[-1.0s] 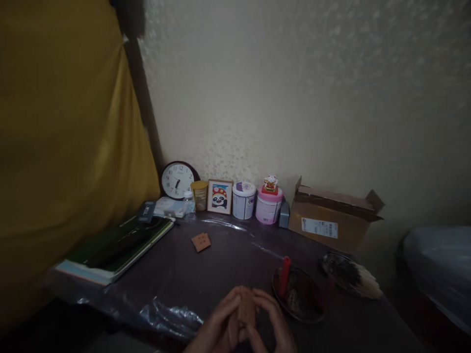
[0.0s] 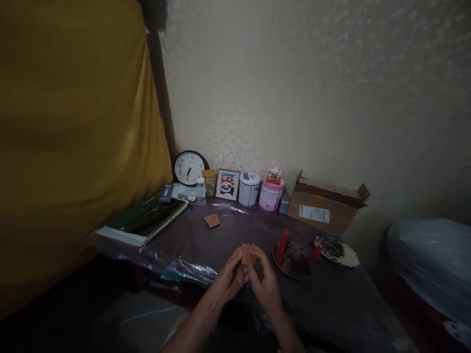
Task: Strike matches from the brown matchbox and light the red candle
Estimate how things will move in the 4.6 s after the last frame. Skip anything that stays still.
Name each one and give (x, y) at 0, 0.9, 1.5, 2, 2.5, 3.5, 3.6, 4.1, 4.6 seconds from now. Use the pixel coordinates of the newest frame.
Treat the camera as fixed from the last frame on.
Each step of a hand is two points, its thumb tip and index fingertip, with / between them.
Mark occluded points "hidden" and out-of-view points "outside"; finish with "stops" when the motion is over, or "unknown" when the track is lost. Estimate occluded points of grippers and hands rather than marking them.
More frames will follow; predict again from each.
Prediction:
brown matchbox: (247, 258) (251, 258) (251, 269) (252, 272) (251, 279) (251, 276) (252, 276) (250, 272) (250, 268)
left hand: (242, 251)/(247, 247) (246, 253)/(253, 248) (247, 261)/(258, 260) (248, 263)/(258, 265) (248, 268)/(259, 273) (247, 267)/(259, 261) (248, 267)/(259, 260) (246, 264)/(254, 254) (246, 261)/(252, 251)
right hand: (249, 266)/(250, 253) (252, 264)/(253, 249) (262, 258)/(260, 263) (264, 261)/(260, 262) (262, 270)/(257, 272) (264, 267)/(262, 267) (264, 266)/(263, 269) (272, 260)/(272, 265) (273, 258)/(273, 264)

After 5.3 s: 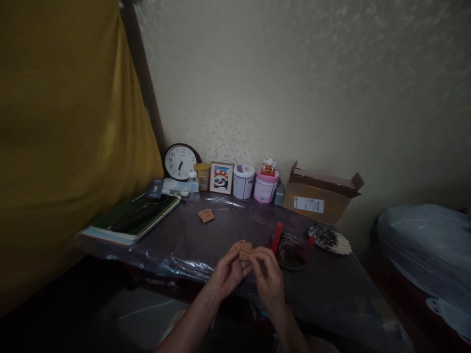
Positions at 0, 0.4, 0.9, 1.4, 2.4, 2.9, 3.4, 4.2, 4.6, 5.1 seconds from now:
brown matchbox: (245, 251) (245, 250) (245, 250) (242, 247) (249, 254) (247, 252) (248, 249) (255, 273) (256, 268) (261, 262)
wooden matchstick: (250, 254) (250, 251) (257, 247) (257, 253) (262, 252) (256, 252) (262, 249) (265, 269) (268, 261) (270, 257)
left hand: (240, 250)/(244, 243) (240, 246)/(242, 240) (243, 251)/(243, 240) (240, 249)/(241, 241) (247, 256)/(249, 248) (245, 256)/(247, 247) (244, 253)/(246, 247) (250, 275)/(251, 271) (250, 271)/(251, 267) (255, 264)/(256, 260)
right hand: (255, 259)/(251, 259) (255, 255)/(253, 257) (262, 252)/(261, 255) (264, 257)/(262, 260) (266, 252)/(263, 252) (258, 258)/(258, 253) (267, 251)/(265, 250) (273, 278)/(268, 272) (278, 276)/(273, 268) (281, 272)/(273, 264)

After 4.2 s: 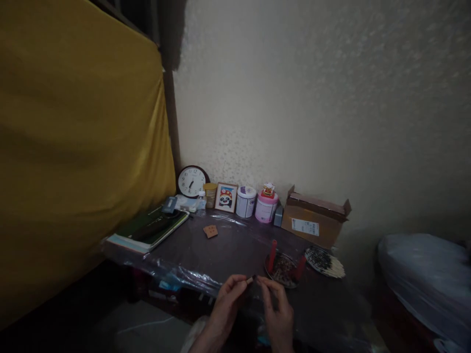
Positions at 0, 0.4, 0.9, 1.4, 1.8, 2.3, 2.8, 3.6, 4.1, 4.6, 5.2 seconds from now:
brown matchbox: (249, 281) (249, 275) (253, 270) (256, 267) (263, 260) (261, 260) (245, 270) (238, 273) stops
wooden matchstick: (258, 279) (259, 271) (261, 267) (278, 265) (279, 256) (283, 254) (281, 257) (284, 256) (284, 255) (284, 253) (284, 248)
left hand: (244, 282)/(246, 280) (244, 277)/(245, 275) (248, 271)/(249, 269) (251, 269)/(253, 268) (259, 261)/(260, 259) (256, 261)/(257, 259) (239, 270)/(244, 268) (234, 270)/(236, 270) stops
right hand: (263, 287)/(260, 282) (267, 283)/(263, 277) (269, 280)/(263, 273) (282, 270)/(280, 268) (284, 268)/(280, 265) (290, 258)/(287, 259) (290, 261)/(287, 262) (291, 261)/(288, 262) (290, 259)/(288, 260) (291, 258)/(291, 261) (291, 254)/(290, 257)

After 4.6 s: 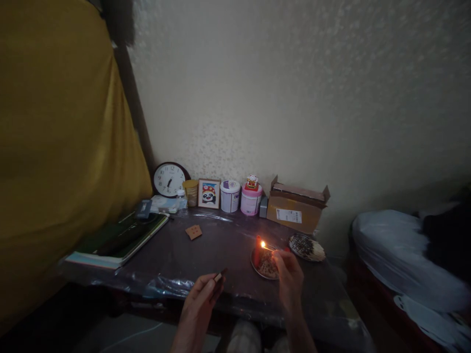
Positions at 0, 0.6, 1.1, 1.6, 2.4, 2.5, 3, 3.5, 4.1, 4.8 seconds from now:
brown matchbox: (219, 279) (218, 280) (217, 281) (215, 282) (215, 281) (215, 281) (216, 283) (214, 283) (211, 282) (192, 279)
wooden matchstick: (268, 249) (268, 244) (270, 236) (266, 237) (264, 237) (264, 237) (265, 238) (265, 238) (275, 238) (249, 256)
left hand: (214, 280)/(217, 278) (212, 281)/(217, 279) (211, 281)/(215, 279) (209, 281)/(215, 280) (208, 281)/(214, 278) (208, 281)/(215, 279) (208, 282)/(214, 281) (209, 281)/(214, 280) (204, 280)/(209, 279) (186, 278)/(187, 280)
right hand: (275, 254)/(275, 257) (274, 250)/(274, 252) (276, 242)/(275, 243) (273, 242)/(271, 243) (271, 242)/(269, 243) (271, 242)/(269, 243) (271, 242)/(270, 243) (272, 241)/(271, 242) (271, 237)/(269, 247) (251, 255)/(249, 266)

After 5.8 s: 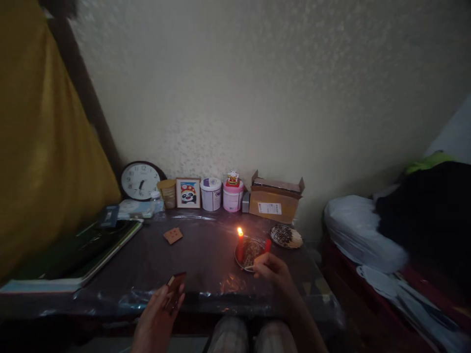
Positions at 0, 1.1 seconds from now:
wooden matchstick: (249, 267) (295, 242)
right hand: (256, 263)/(259, 270) (298, 239)/(300, 240)

